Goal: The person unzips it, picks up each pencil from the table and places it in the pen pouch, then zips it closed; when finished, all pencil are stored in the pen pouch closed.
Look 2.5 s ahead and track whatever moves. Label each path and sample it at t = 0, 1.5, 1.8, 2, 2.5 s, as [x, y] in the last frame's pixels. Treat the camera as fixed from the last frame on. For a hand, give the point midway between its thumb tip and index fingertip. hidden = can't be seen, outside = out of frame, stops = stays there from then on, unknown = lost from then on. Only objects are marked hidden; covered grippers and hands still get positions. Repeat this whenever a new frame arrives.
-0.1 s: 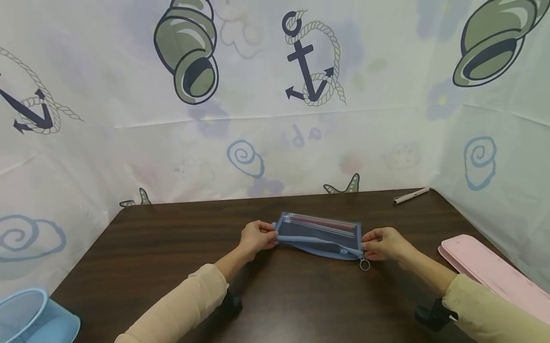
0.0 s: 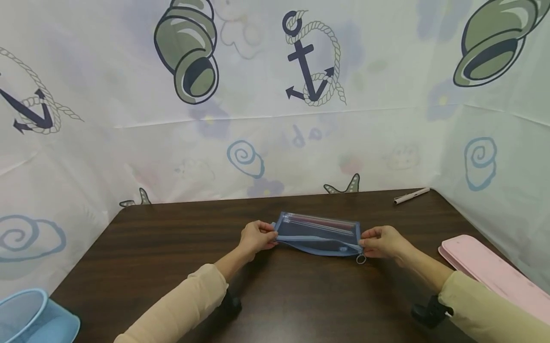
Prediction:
left hand: [269, 232] [343, 256] [346, 254] [346, 253] [336, 247]
right hand: [354, 241] [344, 234] stops

